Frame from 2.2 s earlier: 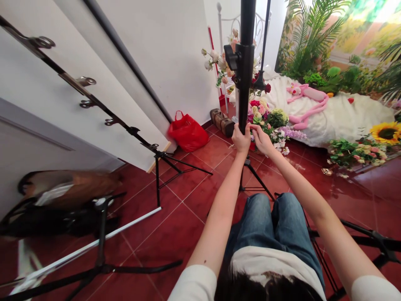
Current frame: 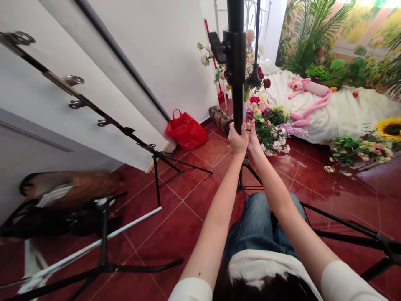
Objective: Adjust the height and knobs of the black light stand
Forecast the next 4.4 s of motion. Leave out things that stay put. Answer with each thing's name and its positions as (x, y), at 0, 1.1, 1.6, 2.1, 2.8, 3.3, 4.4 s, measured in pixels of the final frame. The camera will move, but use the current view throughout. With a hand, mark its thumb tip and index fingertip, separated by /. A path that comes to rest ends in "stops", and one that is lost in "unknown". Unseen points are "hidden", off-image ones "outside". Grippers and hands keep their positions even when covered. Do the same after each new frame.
black light stand with round lamp: (238, 113) (238, 112) (261, 113) (297, 176) stops
black light stand with rectangular light head: (385, 244) (385, 244) (385, 244) outside outside outside outside
left hand: (243, 122)/(240, 122) (240, 123)/(239, 125) (248, 124)/(247, 114) unknown
right hand: (252, 118)/(241, 123) (267, 144)/(270, 151) outside outside outside outside outside

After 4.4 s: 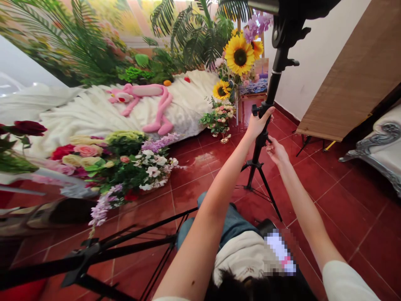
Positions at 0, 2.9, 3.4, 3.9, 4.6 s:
black light stand with rectangular light head: (264, 121) (274, 111) (272, 114) (267, 114) (266, 108)
left hand: (275, 106)/(272, 115) (278, 75)/(271, 71) (275, 78)/(265, 69) unknown
right hand: (268, 136)/(271, 142) (269, 138)/(271, 145) (275, 134)/(265, 148) (268, 139)/(267, 142) (267, 137)/(266, 144)

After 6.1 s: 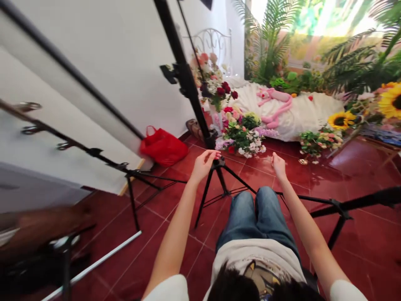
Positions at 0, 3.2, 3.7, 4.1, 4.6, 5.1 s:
left hand: (216, 152)/(219, 154) (202, 122)/(206, 125) (204, 116)/(200, 112) (205, 115)/(202, 112) (207, 126)/(206, 124) (207, 130)/(206, 127)
right hand: (275, 150)/(273, 162) (198, 150)/(203, 132) (201, 145)/(207, 129) stops

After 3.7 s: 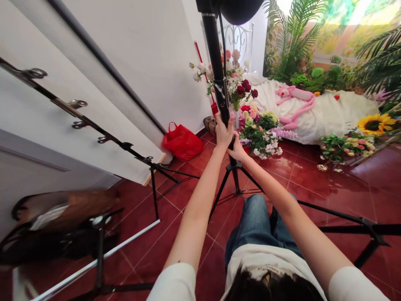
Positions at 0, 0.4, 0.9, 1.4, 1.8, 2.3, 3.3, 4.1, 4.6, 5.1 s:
black light stand with round lamp: (224, 113) (226, 114) (227, 122) (228, 126) stops
left hand: (231, 118)/(226, 114) (232, 118)/(228, 114) (233, 129)/(231, 126) (232, 132)/(229, 129) (231, 133)/(229, 132) stops

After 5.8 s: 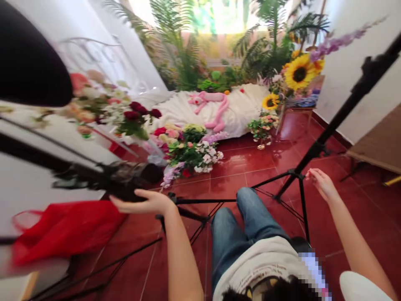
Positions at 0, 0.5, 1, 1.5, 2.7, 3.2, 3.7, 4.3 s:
black light stand with round lamp: (97, 180) (284, 173) stops
black light stand with rectangular light head: (332, 130) (332, 130) (336, 123) (337, 121) (333, 125) (332, 122) (331, 123) (326, 127)
left hand: (135, 193)/(116, 195) (290, 141)/(287, 138) (335, 129)/(328, 137) (335, 130)/(329, 137) (337, 131)/(329, 136) (335, 134)/(327, 129) (331, 136)/(323, 134) (329, 139)/(322, 136)
right hand: (310, 171)/(309, 173) (332, 170)/(328, 174) (333, 151)/(330, 155) (331, 147)/(334, 153) (313, 156)/(322, 150) (310, 144)/(311, 139) unknown

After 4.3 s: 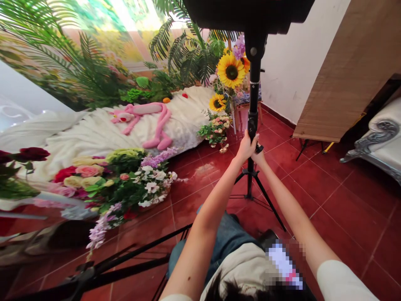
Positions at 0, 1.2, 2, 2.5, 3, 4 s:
left hand: (259, 136)/(253, 134) (259, 135)/(255, 135) (260, 137)/(257, 136) (259, 137)/(257, 136) (259, 137)/(257, 137) (204, 170)/(206, 167)
right hand: (247, 145)/(247, 139) (264, 144)/(260, 154) (260, 143)/(259, 156) (262, 143)/(259, 154) (257, 147)/(261, 153) (261, 149)/(255, 162)

